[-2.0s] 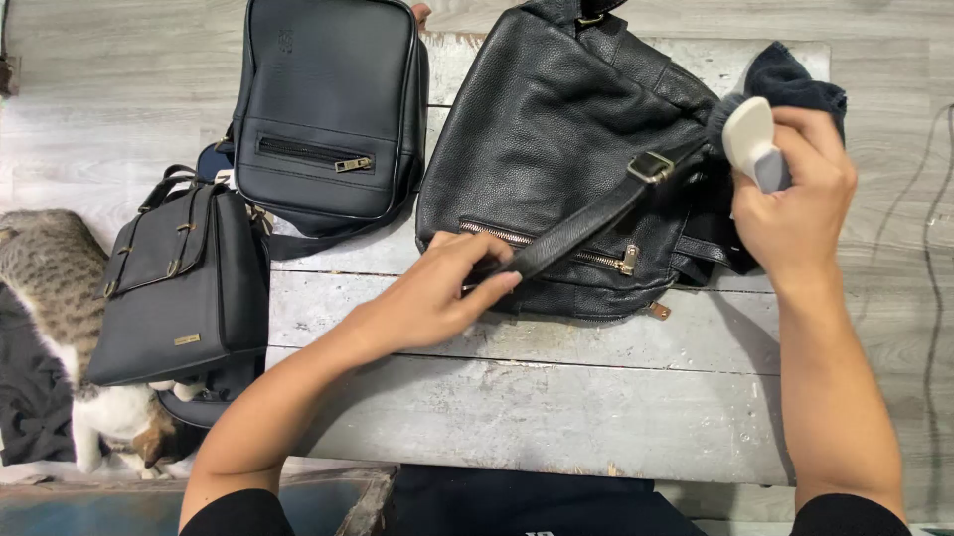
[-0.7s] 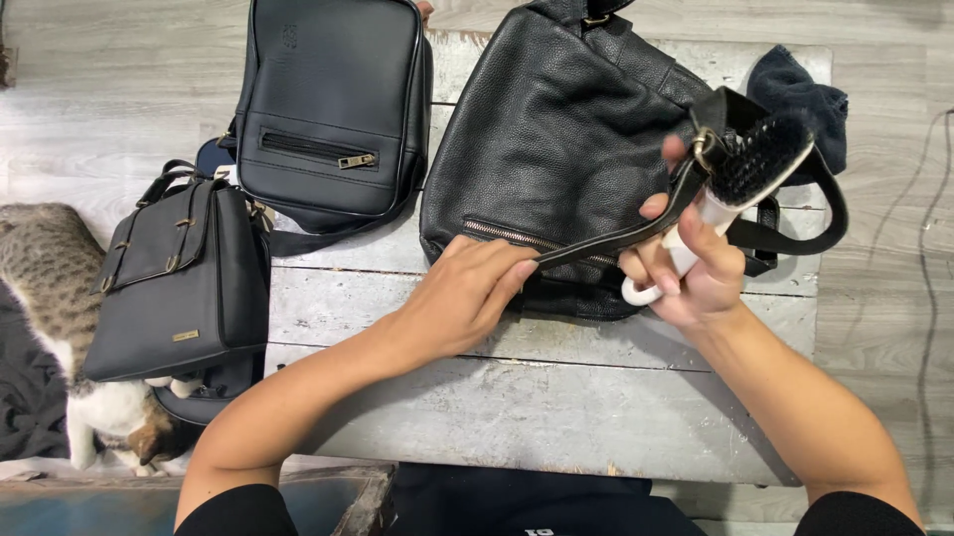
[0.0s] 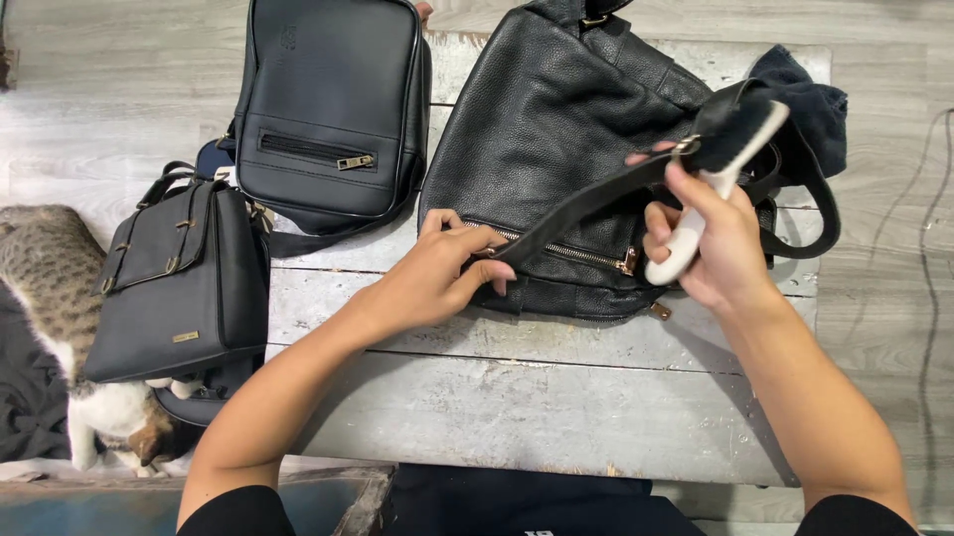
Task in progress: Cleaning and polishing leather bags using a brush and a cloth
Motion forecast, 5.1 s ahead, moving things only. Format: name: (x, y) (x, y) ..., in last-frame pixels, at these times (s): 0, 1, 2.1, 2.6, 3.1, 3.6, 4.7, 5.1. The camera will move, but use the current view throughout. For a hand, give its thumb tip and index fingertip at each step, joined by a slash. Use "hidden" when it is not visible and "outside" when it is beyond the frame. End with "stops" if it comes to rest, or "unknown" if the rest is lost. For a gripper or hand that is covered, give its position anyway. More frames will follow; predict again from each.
white cleaning brush with black bristles: (715, 182) (553, 251) (560, 236) (647, 167) (623, 190) (594, 213) (566, 239) (570, 232)
left hand: (513, 271)/(512, 265) (502, 256)/(472, 248) (501, 263)/(484, 229) (502, 253)/(491, 227) (506, 241)/(503, 217) stops
right hand: (666, 161)/(662, 146) (555, 268)/(540, 236) (566, 261)/(555, 232) (645, 189)/(641, 152) (624, 222)/(617, 175) (600, 238)/(586, 210) (576, 267)/(558, 230) (578, 261)/(560, 224)

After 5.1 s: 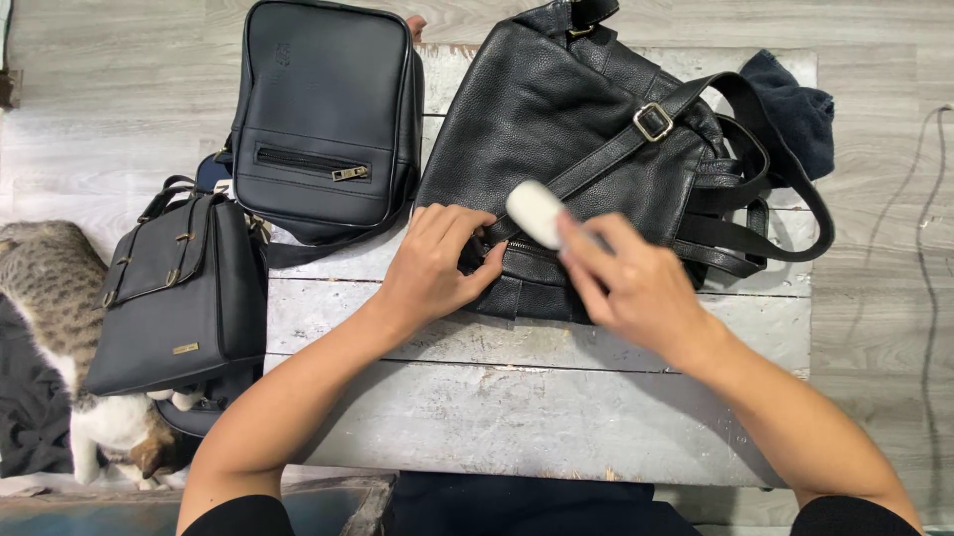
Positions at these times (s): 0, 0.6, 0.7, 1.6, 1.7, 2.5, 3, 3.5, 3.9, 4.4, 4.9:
white cleaning brush with black bristles: (563, 235) (548, 250) (565, 230) (632, 184) (653, 166) (593, 213) (627, 193) (631, 188) (652, 172) (619, 193) (609, 197)
left hand: (499, 241)/(493, 220) (498, 242)/(486, 214) (498, 243)/(477, 208) (503, 239)/(494, 219) stops
right hand: (572, 264)/(553, 228) (553, 272)/(535, 241) (574, 258)/(562, 233) (635, 213)/(622, 175) (655, 194)/(645, 152) (594, 244)/(584, 207) (623, 217)/(616, 178) (624, 210)/(622, 172) (644, 195)/(647, 159) (615, 219)/(613, 178) (606, 224)/(599, 186)

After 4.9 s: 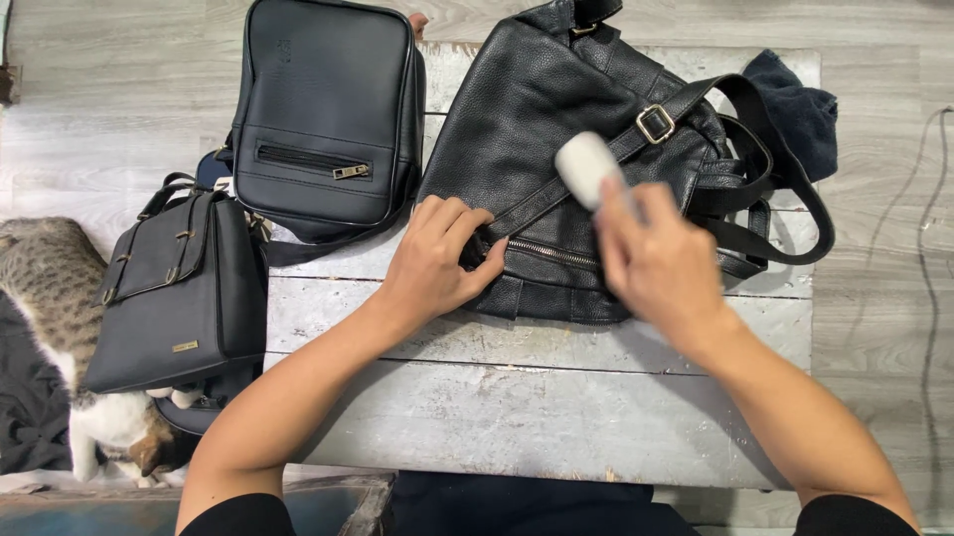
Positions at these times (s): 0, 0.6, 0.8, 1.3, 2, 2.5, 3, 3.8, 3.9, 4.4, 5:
white cleaning brush with black bristles: (611, 197) (580, 228) (650, 178) (635, 193) (563, 249) (585, 225) (637, 195) (636, 198) (643, 190) (632, 198) (580, 233)
right hand: (608, 224)/(601, 186) (581, 256)/(566, 226) (648, 207)/(642, 168) (627, 220)/(626, 179) (566, 279)/(550, 249) (588, 252)/(574, 225) (633, 222)/(628, 184) (625, 220)/(621, 186) (635, 216)/(633, 183) (623, 218)/(620, 186) (581, 261)/(567, 228)

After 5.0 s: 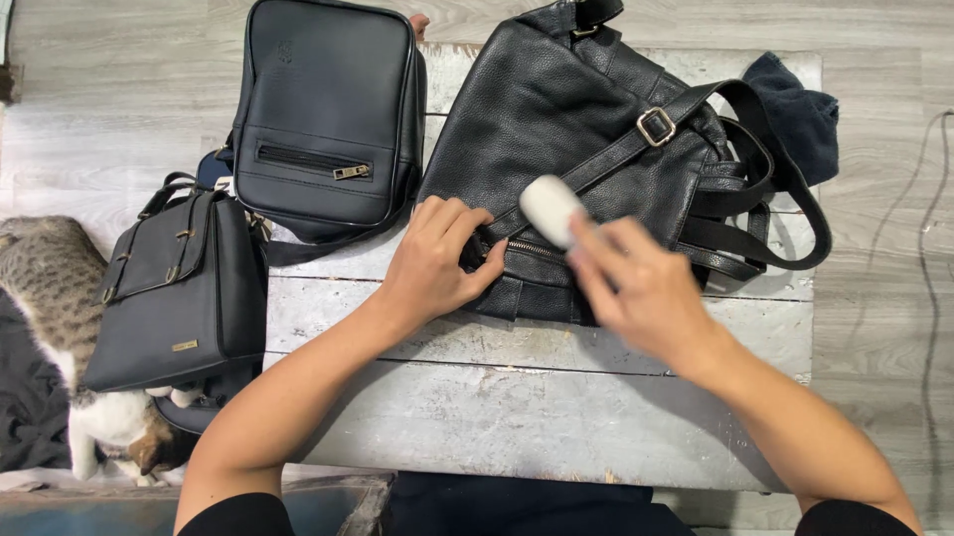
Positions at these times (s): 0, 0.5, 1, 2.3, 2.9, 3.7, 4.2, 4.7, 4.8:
white cleaning brush with black bristles: (580, 235) (578, 227) (550, 258) (548, 372) (567, 418) stops
dark navy cloth: (796, 113) (796, 113) (796, 113) (796, 113) (796, 113) (891, 73) (696, 168) (514, 257) (528, 244)
right hand: (581, 263)/(567, 230) (581, 254)/(568, 217) (552, 278)/(534, 247) (563, 386)/(535, 369) (810, 111)/(863, 59) (927, 41)/(900, 61) unknown

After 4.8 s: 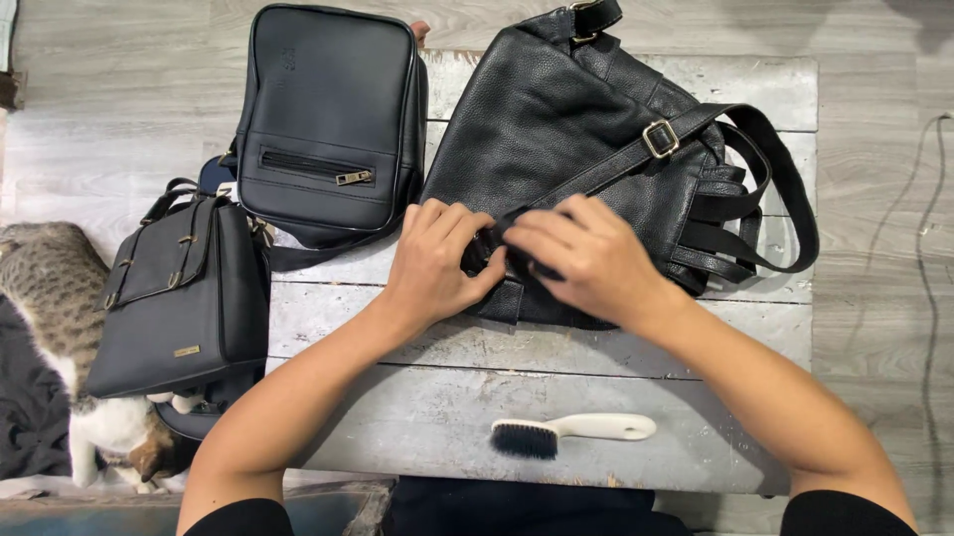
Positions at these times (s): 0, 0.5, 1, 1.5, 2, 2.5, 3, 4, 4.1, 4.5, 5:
dark navy cloth: (529, 250) (606, 195) (637, 177) (542, 245) (549, 249) (626, 175) (614, 194) (518, 250) (535, 250) (621, 181) (573, 340)
left hand: (499, 248)/(492, 225) (503, 246)/(494, 225) (501, 246)/(493, 226) (500, 247)/(494, 224) (503, 246)/(497, 223) (506, 246)/(497, 223) (504, 248)/(498, 225) (500, 252)/(495, 223) (503, 248)/(496, 223) (495, 273)/(479, 214) (471, 240)/(467, 241)
right hand: (527, 256)/(512, 233) (588, 220)/(580, 188) (623, 202)/(616, 174) (542, 254)/(526, 231) (540, 250)/(523, 227) (605, 207)/(601, 178) (599, 213)/(596, 188) (521, 273)/(504, 252) (536, 263)/(519, 242) (610, 198)/(608, 174) (565, 350)/(541, 343)

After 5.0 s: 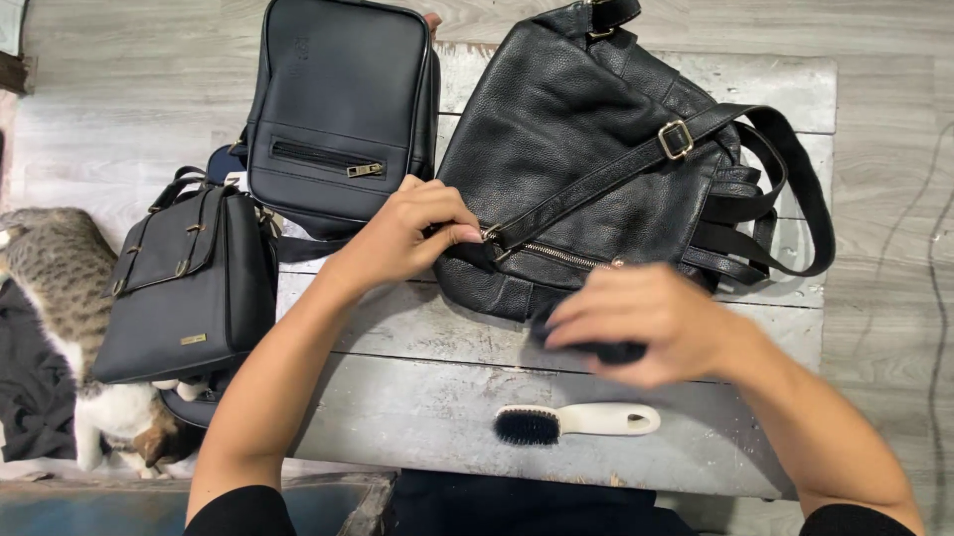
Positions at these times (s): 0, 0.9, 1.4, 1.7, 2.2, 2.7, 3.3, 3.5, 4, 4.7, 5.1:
white cleaning brush with black bristles: (574, 420) (563, 420) (558, 448) (543, 352) (577, 327) (632, 200) (592, 248) (606, 212) (557, 249) (503, 237) (568, 265)
dark navy cloth: (584, 339) (539, 365) (539, 365) (539, 365) (507, 340) (412, 167) (456, 180) (456, 162) (463, 134) (475, 131) (478, 128)
black pebbled leather backpack: (589, 174) (588, 174) (588, 176) (590, 174) (588, 173) (588, 173) (591, 174) (604, 156) (610, 146) stops
left hand: (482, 236)/(478, 237) (495, 244)/(487, 228) (496, 245)/(485, 227) (498, 248)/(493, 227) (495, 404)/(554, 301) (438, 184)/(447, 156) (455, 310)/(493, 222) (471, 287)/(495, 202) (483, 211)/(479, 190) (499, 198)/(489, 180) (500, 199)/(489, 180)
right hand: (576, 350)/(552, 342) (594, 420)/(582, 424) (598, 471)/(593, 442) (570, 414)/(565, 345) (561, 377)/(578, 352) (603, 241)/(607, 243) (595, 309)/(627, 251) (601, 247)/(623, 222) (562, 272)/(554, 222) (521, 257)/(492, 228) (583, 294)/(553, 259)

